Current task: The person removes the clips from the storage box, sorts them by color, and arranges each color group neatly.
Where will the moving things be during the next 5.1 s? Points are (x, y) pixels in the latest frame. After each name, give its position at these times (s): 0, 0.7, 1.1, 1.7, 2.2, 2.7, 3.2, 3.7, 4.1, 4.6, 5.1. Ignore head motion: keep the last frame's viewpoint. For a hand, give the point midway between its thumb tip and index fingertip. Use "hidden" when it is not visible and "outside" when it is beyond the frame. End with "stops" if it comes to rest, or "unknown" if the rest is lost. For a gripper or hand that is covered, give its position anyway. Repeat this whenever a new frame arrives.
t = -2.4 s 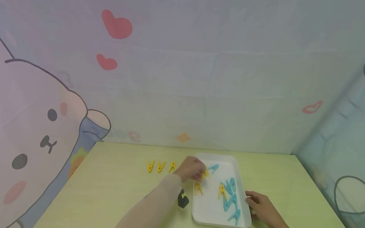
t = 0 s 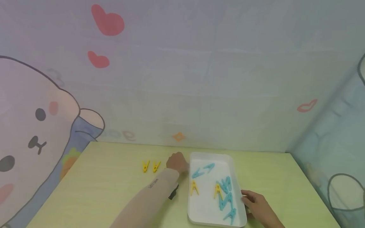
yellow clothes clip: (218, 191) (218, 191) (218, 191) (218, 191) (218, 194) (219, 196) (216, 194) (215, 191) (213, 189) (207, 187) (198, 184)
left hand: (181, 162) (184, 161) (190, 163) (208, 173) (213, 183) (214, 184) (213, 184) (210, 181) (207, 181) (203, 178) (197, 174)

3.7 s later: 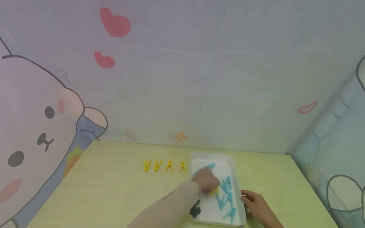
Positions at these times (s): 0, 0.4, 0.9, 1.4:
yellow clothes clip: (215, 190) (213, 188) (207, 186) (199, 182)
left hand: (210, 180) (207, 180) (203, 177) (198, 173)

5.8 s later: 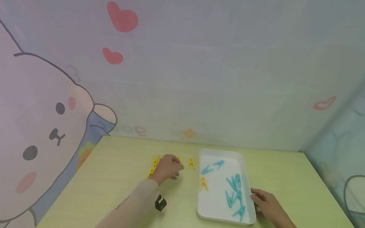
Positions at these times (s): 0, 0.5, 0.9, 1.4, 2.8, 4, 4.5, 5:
blue clothes clip: (230, 199) (230, 199) (230, 199) (230, 199) (226, 200) (215, 187) (201, 183) (185, 179)
left hand: (180, 163) (205, 170) (217, 179) (222, 185) (225, 187) (214, 179) (200, 173) (184, 170)

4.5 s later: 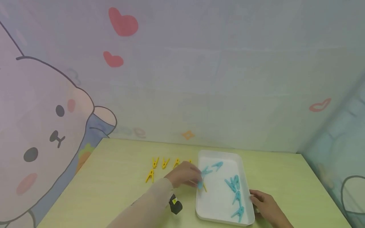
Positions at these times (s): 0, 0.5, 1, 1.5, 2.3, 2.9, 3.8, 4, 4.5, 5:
blue clothes clip: (200, 184) (184, 180) (170, 180) (164, 179) stops
left hand: (199, 174) (183, 172) (170, 173) (161, 170) (162, 173) (162, 170) (202, 174) (208, 178) (226, 189) (235, 200)

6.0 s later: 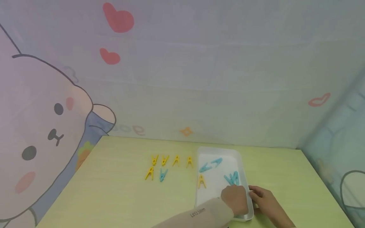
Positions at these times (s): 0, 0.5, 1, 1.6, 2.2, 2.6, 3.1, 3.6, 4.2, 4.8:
blue clothes clip: hidden hidden (235, 209) (231, 201) (220, 190) (205, 182) (186, 176) hidden hidden hidden
left hand: (238, 200) (237, 199) (232, 197) (227, 192) (217, 183) (204, 176) (185, 171) (174, 170) stops

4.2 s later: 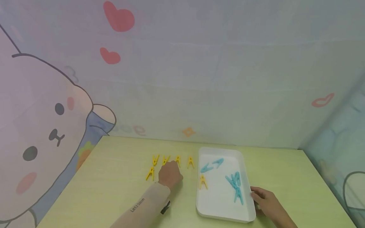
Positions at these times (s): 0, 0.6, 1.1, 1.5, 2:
left hand: (175, 172) (177, 170) (191, 167) (206, 169) (224, 180)

